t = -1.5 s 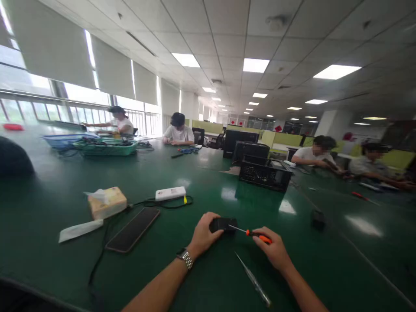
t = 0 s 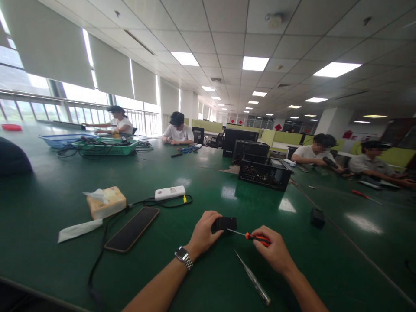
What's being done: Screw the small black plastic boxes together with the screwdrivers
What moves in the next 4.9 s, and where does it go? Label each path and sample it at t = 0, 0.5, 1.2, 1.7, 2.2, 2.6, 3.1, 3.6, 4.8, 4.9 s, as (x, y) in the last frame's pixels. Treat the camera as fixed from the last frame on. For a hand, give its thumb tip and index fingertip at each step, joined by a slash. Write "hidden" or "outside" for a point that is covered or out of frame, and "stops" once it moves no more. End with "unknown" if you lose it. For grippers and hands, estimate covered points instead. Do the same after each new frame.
small black plastic box: (224, 224) (227, 226) (224, 224) (223, 225) (223, 227) (225, 227) (225, 227) (226, 229) (238, 237) (245, 236)
orange and black screwdriver: (252, 237) (254, 240) (250, 236) (263, 236) (266, 233) stops
clear-handled tester screwdriver: (254, 279) (254, 279) (254, 279) (254, 279) (251, 264) (248, 249) (251, 248) (251, 249) hidden hidden
left hand: (221, 231)/(223, 219) (224, 235)/(228, 224) (221, 231)/(222, 220) (219, 229)/(218, 220) (220, 228)/(219, 220) (222, 230)/(221, 222) (222, 231)/(221, 223) (224, 232)/(222, 224) (234, 244)/(234, 231) (235, 243)/(234, 227)
right hand: (256, 241)/(252, 240) (258, 237)/(255, 240) (257, 241)/(255, 241) (270, 238)/(270, 239) (248, 261)/(250, 267) (245, 246)/(247, 256) (249, 243)/(248, 252) (248, 242)/(247, 253) (244, 249)/(239, 227) (247, 243)/(241, 229)

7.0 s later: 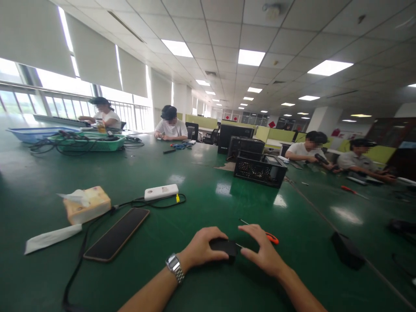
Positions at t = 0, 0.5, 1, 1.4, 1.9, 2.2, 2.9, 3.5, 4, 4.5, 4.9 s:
small black plastic box: (223, 249) (219, 234) (220, 235) (220, 235) (221, 237) (223, 239) (221, 242) stops
orange and black screwdriver: (266, 235) (255, 232) (250, 236) (251, 234) (252, 233) (244, 224) (244, 218) (237, 225) (238, 227) (237, 231) (252, 216)
left hand: (229, 258)/(229, 240) (220, 241)/(220, 228) (219, 241)/(221, 229) (220, 242)/(221, 230) (221, 243)/(223, 231) (224, 248)/(225, 234) stops
right hand: (245, 248)/(242, 230) (261, 231)/(257, 234) (256, 236)/(252, 237) (256, 236)/(252, 237) (257, 235)/(254, 233) (248, 225)/(244, 220) (250, 213)/(248, 211) (242, 219)/(241, 219) (244, 220)/(243, 221) (235, 223)/(250, 230) (259, 217)/(259, 216)

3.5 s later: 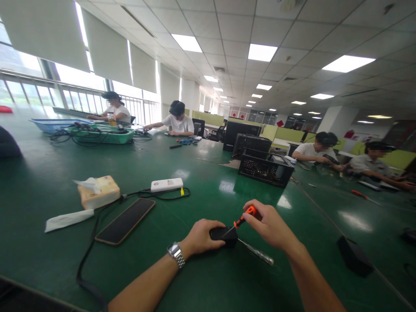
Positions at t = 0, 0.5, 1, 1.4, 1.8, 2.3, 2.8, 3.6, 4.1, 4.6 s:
small black plastic box: (224, 236) (223, 237) (223, 237) (224, 237) (223, 232) (221, 230) (223, 232) (226, 233) (225, 230) (237, 244)
orange and black screwdriver: (240, 220) (240, 223) (239, 226) (255, 212) (260, 228) (263, 230) stops
clear-handled tester screwdriver: (256, 251) (256, 251) (256, 251) (256, 251) (256, 251) (257, 246) (256, 247) (245, 249) (247, 253) (249, 257)
left hand: (223, 244)/(226, 231) (223, 245)/(226, 231) (223, 245)/(227, 230) (225, 243)/(225, 230) (221, 237)/(221, 226) (219, 232)/(219, 224) (220, 234)/(220, 225) (224, 238)/(225, 228) (225, 238)/(227, 222) (231, 250)/(233, 229)
right hand: (244, 215)/(243, 215) (247, 216)/(246, 217) (237, 219)/(252, 226) (262, 215)/(262, 214) (265, 234)/(267, 235) (260, 253)/(261, 256) (257, 246)/(257, 252) (244, 247)/(246, 255) (247, 263)/(252, 266) (243, 251)/(236, 231)

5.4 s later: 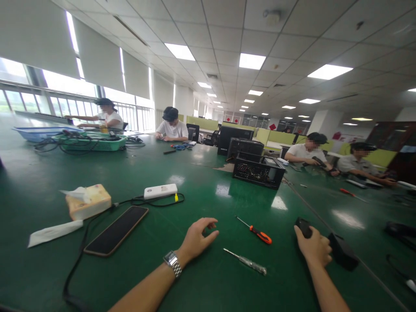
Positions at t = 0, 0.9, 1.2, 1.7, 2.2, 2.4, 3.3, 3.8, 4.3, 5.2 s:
small black plastic box: (343, 251) (312, 225) (221, 237) (217, 236) (212, 229) (213, 229) (216, 229) (217, 228) (218, 228) (212, 226)
small black plastic box: (304, 229) (307, 213) stops
orange and black screwdriver: (255, 231) (255, 231) (255, 231) (255, 230) (251, 231) (250, 228) (248, 233) (243, 236) (243, 238) (250, 236)
left hand: (216, 232)/(217, 224) (217, 236)/(219, 225) (222, 245)/(223, 223) (217, 240)/(219, 224) (212, 227)/(212, 222) (214, 233)/(214, 223) (215, 236)/(221, 224) (215, 235)/(220, 223) (215, 236)/(220, 224) (211, 227)/(209, 220)
right hand: (301, 224)/(312, 228) (301, 227)/(308, 224) (231, 247)/(227, 228) (263, 231)/(263, 229) (258, 230)/(255, 232) (256, 230)/(254, 229) (258, 232)/(255, 236) (253, 237)/(251, 240) (250, 238)/(248, 242) (251, 243)/(254, 243)

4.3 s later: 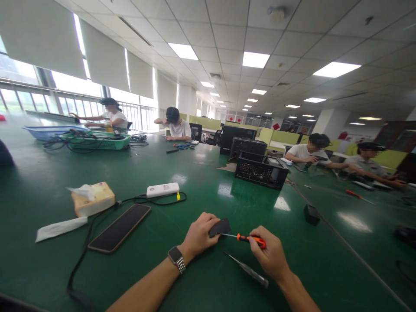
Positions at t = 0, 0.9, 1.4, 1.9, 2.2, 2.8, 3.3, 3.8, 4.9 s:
small black plastic box: (219, 228) (213, 226) (213, 227) (217, 230) (219, 232) (224, 233) (223, 236) (244, 230) (341, 246)
clear-handled tester screwdriver: (249, 270) (249, 270) (242, 249) (244, 247) (244, 246) (228, 248) (243, 259) (245, 244) (245, 244)
left hand: (216, 235)/(222, 223) (212, 227)/(211, 219) (213, 229)/(212, 221) (217, 233)/(216, 224) (219, 236)/(218, 226) (224, 243)/(225, 227) (224, 242)/(221, 226) (226, 241)/(226, 225) (219, 231)/(221, 229)
right hand: (251, 239)/(250, 242) (253, 244)/(255, 244) (242, 249)/(245, 254) (245, 249)/(248, 253) (244, 248)/(247, 252) (229, 249)/(232, 255) (247, 265)/(249, 263) (254, 237)/(251, 221) (305, 214)/(327, 226)

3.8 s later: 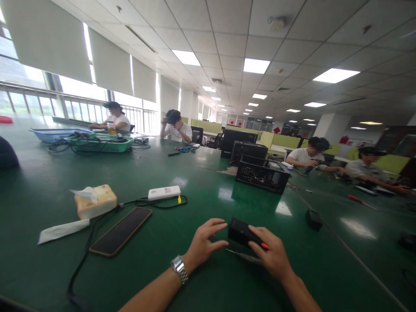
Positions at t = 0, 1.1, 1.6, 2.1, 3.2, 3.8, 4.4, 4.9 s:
small black plastic box: (246, 234) (343, 252) stops
small black plastic box: (314, 220) (313, 219) (315, 219) (300, 219) (221, 242) (223, 245) (228, 259) (224, 246)
orange and black screwdriver: (264, 245) (264, 245) (264, 245) (264, 245) (262, 241) (259, 244) (243, 223) (240, 225)
left hand: (227, 245)/(227, 229) (220, 235)/(222, 233) (221, 237)/(223, 233) (222, 237)/(223, 230) (223, 251)/(224, 234) (224, 256)/(225, 239) (229, 275)/(232, 250) (224, 255)/(225, 238)
right hand: (255, 242)/(252, 226) (307, 219)/(329, 231) (308, 217)/(322, 226) (301, 222)/(304, 228) (271, 238)/(267, 245) (269, 243)/(269, 252) (240, 216)/(249, 219) (246, 221)/(248, 223)

